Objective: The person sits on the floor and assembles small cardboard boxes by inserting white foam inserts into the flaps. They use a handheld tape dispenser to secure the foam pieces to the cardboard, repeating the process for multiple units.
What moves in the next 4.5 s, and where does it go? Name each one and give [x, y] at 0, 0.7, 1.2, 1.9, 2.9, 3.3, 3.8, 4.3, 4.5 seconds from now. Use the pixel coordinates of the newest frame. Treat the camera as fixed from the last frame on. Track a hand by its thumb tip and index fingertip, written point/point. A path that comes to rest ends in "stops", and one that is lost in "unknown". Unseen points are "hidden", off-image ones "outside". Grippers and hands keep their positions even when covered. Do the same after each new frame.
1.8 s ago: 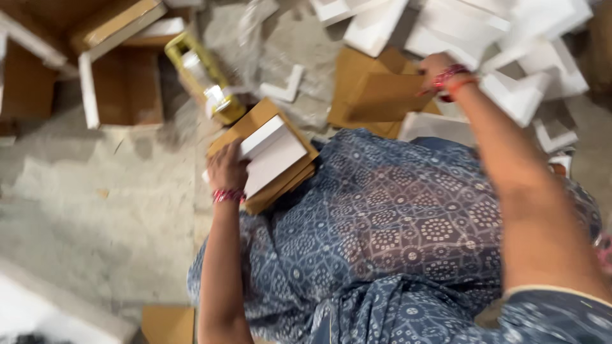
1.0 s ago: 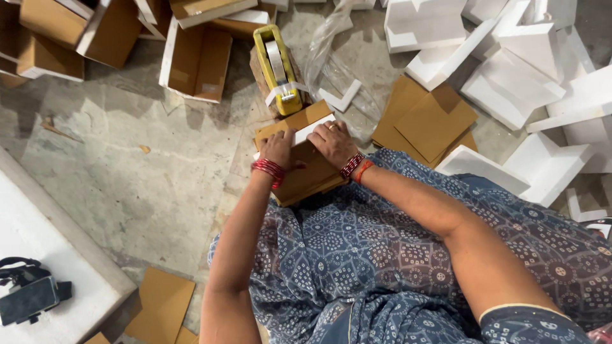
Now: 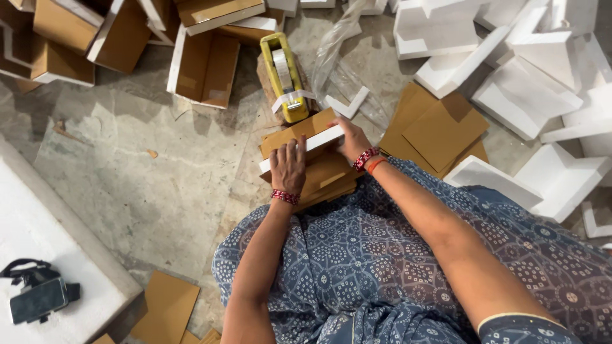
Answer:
white L-shaped foam piece: [308, 145] [300, 143] [303, 138] [289, 143] [293, 144] [291, 144] [291, 146] [298, 154] [297, 148]
brown cardboard liner sheet: [320, 170] [310, 167] [317, 164] [307, 164] [307, 167] [306, 166] [310, 166] stops
left hand: [298, 156]/[301, 135] [266, 145]/[267, 142] [306, 151]/[288, 138] [292, 148]/[291, 136] [293, 150]/[297, 135] [292, 153]/[293, 136] [293, 155]/[294, 137] [298, 155]/[305, 141] [302, 152]/[304, 138]
right hand: [336, 144]/[331, 123] [327, 147]/[333, 125] [325, 147]/[337, 122] [298, 96]/[301, 92] [324, 148]/[331, 138] [332, 130]/[335, 127] [296, 121]/[309, 122] [331, 131]/[335, 127] [317, 134]/[320, 123]

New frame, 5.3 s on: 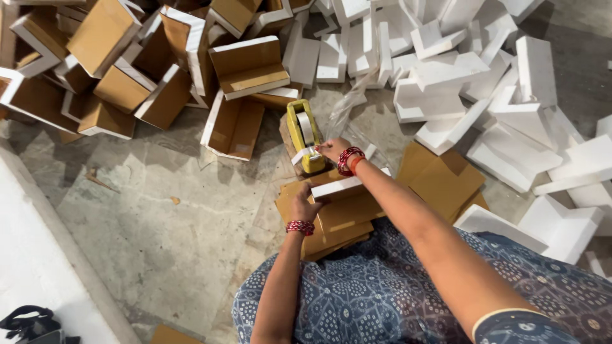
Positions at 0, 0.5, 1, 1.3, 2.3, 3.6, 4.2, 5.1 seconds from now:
white L-shaped foam piece: [346, 183] [355, 178] [352, 180] [354, 180] [355, 177] [303, 183] [305, 189] [303, 192]
brown cardboard liner sheet: [346, 208] [359, 203] [367, 201] [353, 209] [348, 207] [321, 202] [320, 211] [324, 208]
left hand: [329, 199]/[319, 185] [328, 194]/[322, 180] [331, 196]/[324, 181] [328, 197]/[323, 184] [334, 196]/[322, 183] [312, 186]/[315, 167] [316, 191]/[317, 179] [317, 192]/[317, 179]
right hand: [315, 149]/[322, 150] [338, 200]/[338, 201] [335, 203]/[332, 201] [339, 197]/[345, 201] [320, 174]/[329, 173] [308, 142]/[317, 144] [338, 196]/[338, 199] [329, 157]/[333, 157]

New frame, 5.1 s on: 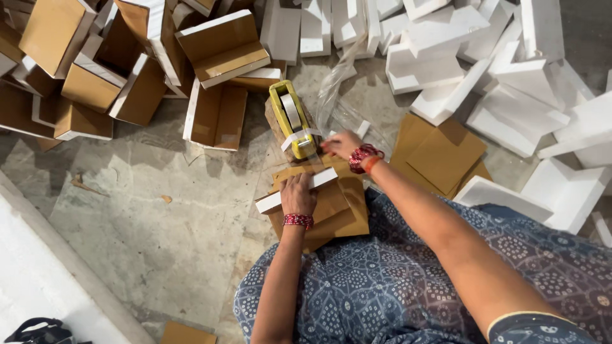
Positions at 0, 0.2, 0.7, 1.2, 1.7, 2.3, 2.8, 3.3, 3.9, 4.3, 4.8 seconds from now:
white L-shaped foam piece: [300, 189] [299, 188] [300, 186] [312, 185] [340, 170] [350, 163] [350, 163] [346, 163] [353, 168] [354, 167] hidden
brown cardboard liner sheet: [323, 204] [324, 201] [323, 202] [323, 207] [345, 195] [365, 182] [366, 183] [347, 189] [349, 198] [354, 196] hidden
left hand: [314, 188]/[313, 174] [316, 187]/[313, 171] [319, 186]/[315, 172] [299, 198]/[293, 186] [323, 183]/[310, 168] [321, 185]/[316, 169] [328, 182]/[319, 169] [328, 181]/[316, 172] [330, 186]/[308, 172] [318, 185]/[319, 179] [303, 203]/[290, 186]
right hand: [325, 146]/[329, 146] [304, 147]/[311, 152] [328, 169]/[329, 166] [336, 174]/[330, 167] [304, 131]/[314, 130] [332, 191]/[335, 192] [334, 188]/[330, 187] [311, 145]/[320, 148] [324, 168]/[330, 168] [331, 172]/[331, 159] [358, 132]/[349, 125]

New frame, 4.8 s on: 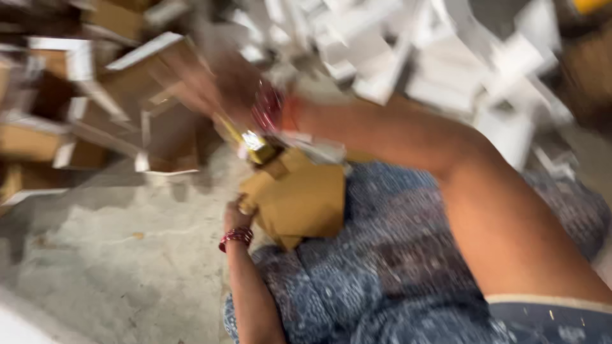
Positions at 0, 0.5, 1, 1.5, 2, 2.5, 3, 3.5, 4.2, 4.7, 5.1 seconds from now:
white L-shaped foam piece: [445, 81] [438, 88] [442, 121] [376, 114] [279, 214] [270, 205] [284, 205] [275, 205] [287, 190] [286, 188] [280, 192]
brown cardboard liner sheet: [382, 135] [382, 135] [382, 135] [382, 135] [382, 135] [382, 135] [382, 135] [382, 135] [382, 135] [391, 145] [297, 219]
brown cardboard backing sheet: [301, 201] [298, 202] [298, 214] [294, 215] [260, 187] hidden hidden hidden hidden hidden hidden
left hand: [261, 207]/[245, 194] [287, 203]/[264, 176] [293, 219]/[281, 180] [283, 199]/[283, 180] [243, 196]/[236, 187] [256, 197]/[248, 193] [263, 211]/[256, 192] [254, 211]/[236, 202] [268, 195]/[264, 179] [270, 193]/[268, 176] [270, 195]/[268, 175]
right hand: [295, 129]/[285, 123] [436, 107]/[446, 77] [447, 118]/[452, 96] [391, 109]/[394, 85] [281, 206]/[269, 214] [253, 202]/[241, 188] [294, 186]/[278, 165] [290, 188]/[284, 173] [344, 128]/[338, 126] [380, 117]/[385, 117] [303, 200]/[299, 199]

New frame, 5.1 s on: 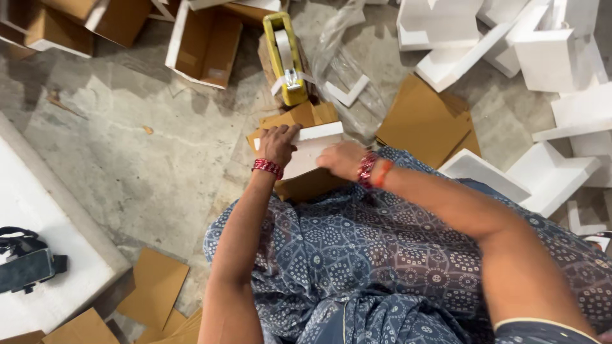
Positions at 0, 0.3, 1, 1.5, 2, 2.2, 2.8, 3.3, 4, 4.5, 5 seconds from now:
white L-shaped foam piece: [306, 148] [303, 134] [301, 136] [291, 136] [287, 131] [288, 131] [289, 132] [289, 135] [287, 132] [289, 137] [292, 131]
brown cardboard liner sheet: [314, 182] [302, 167] [316, 158] [309, 162] [305, 152] [306, 153] [303, 157] [306, 157] stops
left hand: [295, 147]/[300, 126] [301, 136]/[301, 126] [291, 141]/[297, 122] [300, 139]/[294, 123] [293, 138]/[291, 120] [294, 140]/[295, 119] [293, 140]/[296, 122] [291, 143]/[295, 123] [295, 139]/[298, 119] stops
right hand: [327, 165]/[323, 163] [307, 159]/[303, 146] [321, 123]/[323, 101] [310, 135]/[304, 121] [291, 76]/[303, 79] [295, 91]/[307, 95] [318, 145]/[327, 138] [325, 98]/[327, 98] [306, 86]/[300, 98] [307, 133]/[316, 126] [328, 125]/[314, 116]

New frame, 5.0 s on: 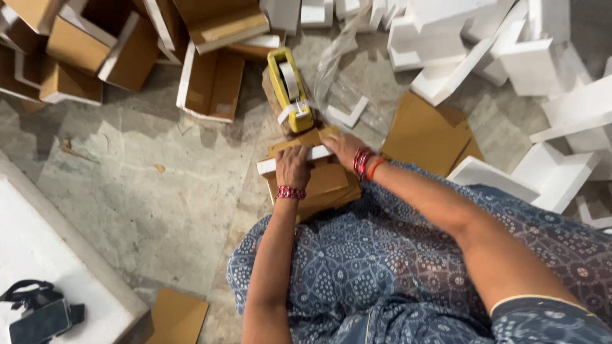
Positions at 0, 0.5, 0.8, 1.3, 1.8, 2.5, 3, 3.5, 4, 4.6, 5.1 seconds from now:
white L-shaped foam piece: [306, 156] [339, 152] [345, 139] [347, 141] [346, 145] [345, 143] [345, 158] [314, 118] [299, 158] stops
brown cardboard liner sheet: [322, 179] [340, 176] [342, 166] [361, 161] [354, 168] [340, 174] [345, 185] [327, 155] [316, 177] stops
left hand: [312, 164]/[310, 148] [319, 163]/[309, 147] [320, 157]/[315, 143] [315, 158]/[316, 142] [318, 161]/[314, 149] [320, 161]/[307, 152] [318, 172]/[311, 166] [308, 148]/[298, 147] [314, 157]/[314, 141] [313, 159]/[308, 146] [314, 160]/[308, 150]
right hand: [339, 148]/[324, 140] [326, 122]/[329, 116] [302, 106]/[312, 107] [327, 168]/[327, 171] [326, 167]/[333, 173] [306, 140]/[311, 142] [310, 162]/[309, 152] [332, 140]/[349, 131] [306, 109]/[313, 112] [330, 167]/[331, 169] [326, 161]/[334, 153]

